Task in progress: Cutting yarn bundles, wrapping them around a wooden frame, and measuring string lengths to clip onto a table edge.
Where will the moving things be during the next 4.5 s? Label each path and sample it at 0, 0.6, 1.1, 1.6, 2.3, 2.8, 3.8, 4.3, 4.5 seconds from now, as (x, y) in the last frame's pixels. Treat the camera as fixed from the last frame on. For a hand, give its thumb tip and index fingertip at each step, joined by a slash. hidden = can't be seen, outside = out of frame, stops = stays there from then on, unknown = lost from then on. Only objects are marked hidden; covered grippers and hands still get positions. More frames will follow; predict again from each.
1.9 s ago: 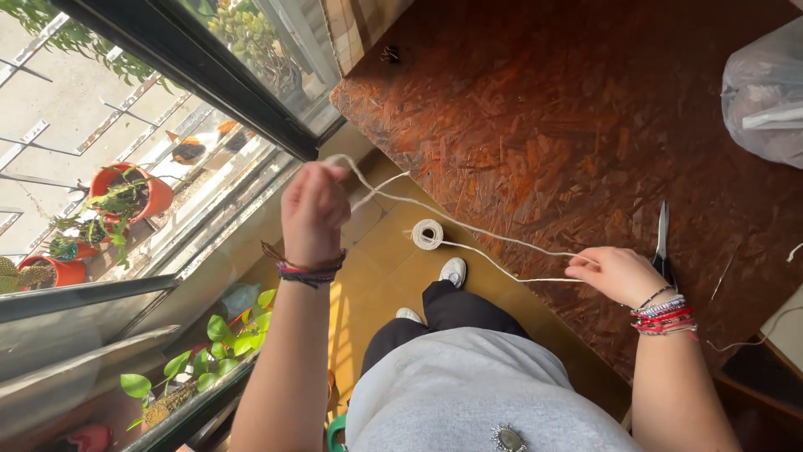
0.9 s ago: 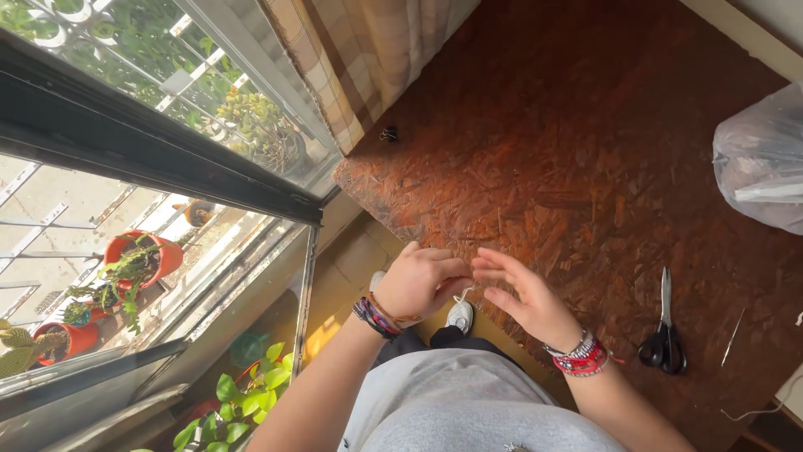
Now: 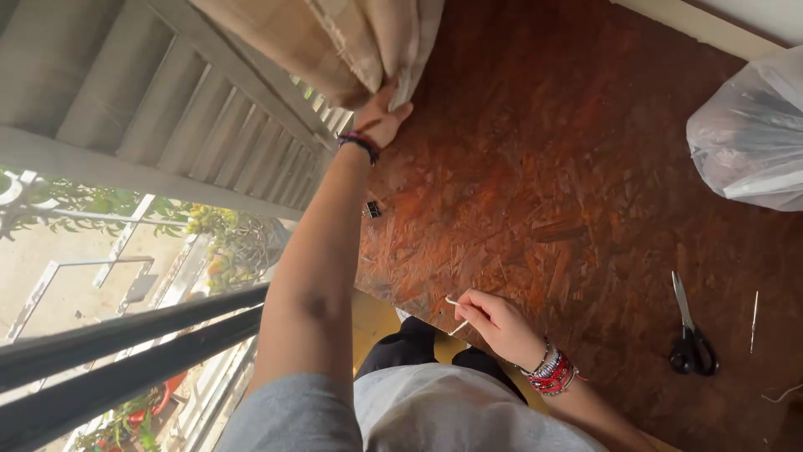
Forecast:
white string: (460, 320) (438, 294) (404, 262) (366, 244) (372, 244) (368, 243) stops
black binder clip: (373, 208) (373, 208) (373, 208) (373, 208) (373, 208) (355, 215) (337, 205) (340, 210) (342, 209)
beige checked curtain: (351, 44) (327, 108) stops
left hand: (411, 105)/(397, 80) (380, 173)/(397, 161) (367, 259)/(367, 249) (377, 275)/(376, 262) (384, 268)/(367, 237) (381, 267)/(362, 233) stops
right hand: (459, 302)/(459, 315) (436, 290)/(434, 299) (391, 248)/(385, 249) (364, 233)/(361, 232) (374, 208)/(365, 202) (353, 210)/(353, 206) (336, 202)/(336, 198) (333, 208)/(332, 207) (336, 206)/(329, 202)

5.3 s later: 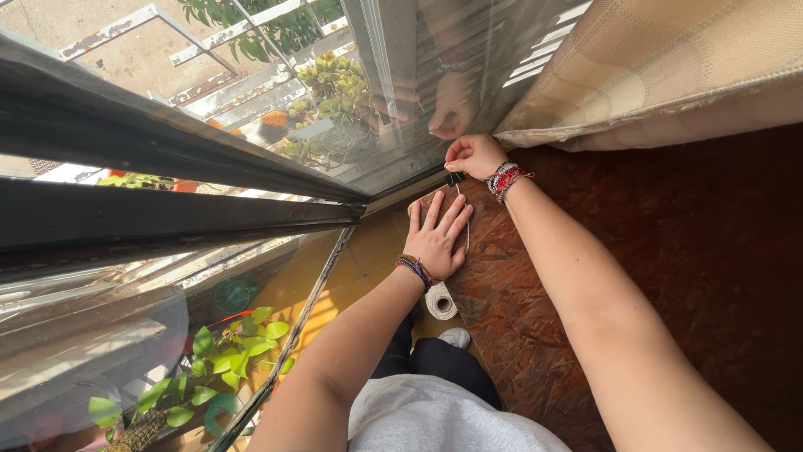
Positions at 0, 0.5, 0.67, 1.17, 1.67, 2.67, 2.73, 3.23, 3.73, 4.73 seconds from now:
white string: (467, 220) (470, 222) (458, 228) (486, 272) (559, 368) (486, 336) (483, 337) (538, 371) (536, 353) (566, 408)
left hand: (462, 251)/(471, 206) (464, 251)/(473, 206) (450, 250)/(421, 208) (500, 337)/(492, 337) (598, 429)/(580, 413) outside outside (473, 364)/(467, 377) (403, 172)/(401, 176) outside
right hand: (447, 169)/(444, 159) (447, 176)/(444, 165) (478, 189)/(476, 173) (523, 311)/(501, 302) outside outside outside (459, 429)/(458, 417) (490, 402)/(482, 385) outside

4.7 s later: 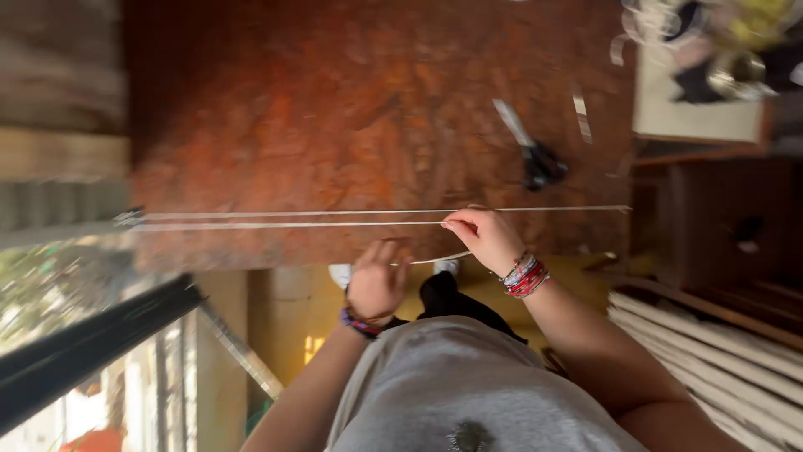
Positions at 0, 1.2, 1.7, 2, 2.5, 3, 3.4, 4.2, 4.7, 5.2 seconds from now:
white string: (376, 220) (448, 229) (422, 221) (437, 221) (410, 229) (399, 212) (400, 208) (360, 214) (388, 213) (440, 219)
left hand: (416, 258)/(412, 251) (544, 303)/(538, 287) (391, 294)/(393, 297) (507, 298)/(502, 288) (515, 277)/(503, 265) (289, 275)/(295, 275) (154, 254)/(163, 246) (249, 249)/(258, 248) (472, 256)/(473, 261) (543, 264)/(544, 260)
right hand: (446, 226)/(444, 223) (608, 260)/(602, 266) (618, 225)/(623, 224) (639, 214)/(645, 217) (505, 273)/(508, 275) (425, 301)/(416, 295) (354, 307)/(347, 298) (340, 276)/(339, 273) (451, 222)/(448, 220) (640, 208)/(642, 214)

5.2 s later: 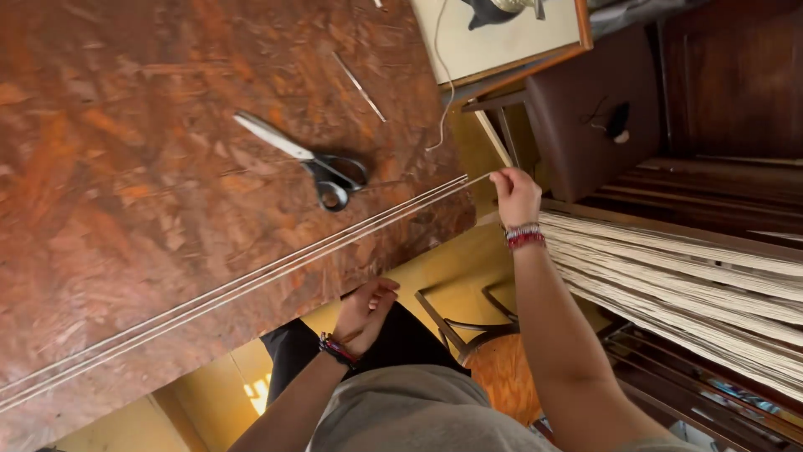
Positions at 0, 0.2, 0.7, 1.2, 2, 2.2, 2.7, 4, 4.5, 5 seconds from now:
white string: (276, 270) (281, 268) (229, 291) (227, 277) (88, 381) (139, 349) (279, 271) (187, 301) (72, 383) (232, 296)
left hand: (393, 292)/(396, 284) (406, 294)/(410, 288) (313, 314)/(322, 319) outside (168, 415)/(166, 403) (282, 343)/(276, 341) (397, 286)/(403, 281) outside (145, 431)/(148, 419) (381, 315)/(378, 294)
right hand: (488, 172)/(494, 176) (472, 179)/(476, 182) (306, 365)/(311, 351) (204, 431)/(201, 416) (104, 427)/(87, 413) (204, 357)/(192, 350) (481, 179)/(485, 182) outside outside/(39, 433) (430, 234)/(428, 230)

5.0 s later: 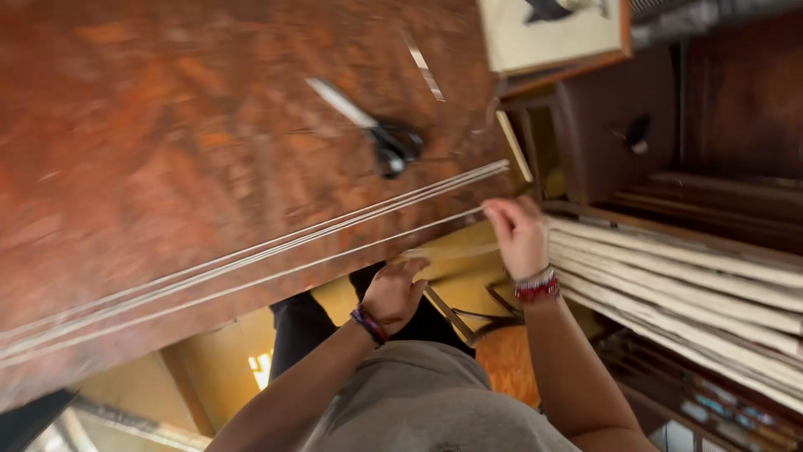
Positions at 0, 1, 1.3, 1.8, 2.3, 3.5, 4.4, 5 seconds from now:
white string: (295, 251) (254, 249) (277, 231) (200, 282) (222, 280) (265, 251) (191, 280) (273, 255)
left hand: (427, 283)/(426, 263) (241, 312)/(251, 308) (15, 379)/(40, 375) (36, 389)/(23, 385) (365, 298)/(353, 285) (299, 294)/(305, 302) (5, 383)/(18, 375) (384, 273)/(366, 252)
right hand: (484, 209)/(482, 205) (283, 354)/(275, 324) (200, 382)/(190, 364) (150, 398)/(142, 383) (331, 270)/(327, 265) (285, 343)/(286, 329) (166, 388)/(162, 379) (416, 212)/(417, 210)

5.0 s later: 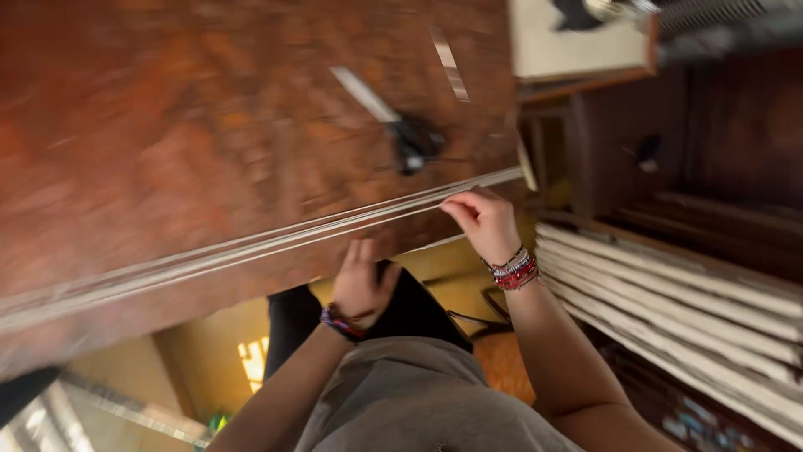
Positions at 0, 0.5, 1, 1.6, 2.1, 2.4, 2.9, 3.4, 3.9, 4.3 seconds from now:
white string: (295, 239) (310, 238) (257, 242) (220, 251) (190, 265) (278, 240) (311, 234) (261, 241) (265, 233) (184, 272)
left hand: (402, 266)/(385, 243) (443, 258)/(443, 254) (301, 285)/(306, 288) outside (302, 313)/(309, 304) (414, 274)/(406, 247) (444, 268)/(442, 263) (277, 289)/(281, 300) outside (173, 347)/(180, 339)
right hand: (441, 207)/(442, 206) (504, 199)/(505, 204) (300, 323)/(302, 304) (157, 395)/(159, 384) (222, 325)/(201, 310) (422, 228)/(423, 224) (505, 182)/(505, 184) (292, 336)/(290, 309) (200, 366)/(197, 364) (158, 329)/(139, 314)

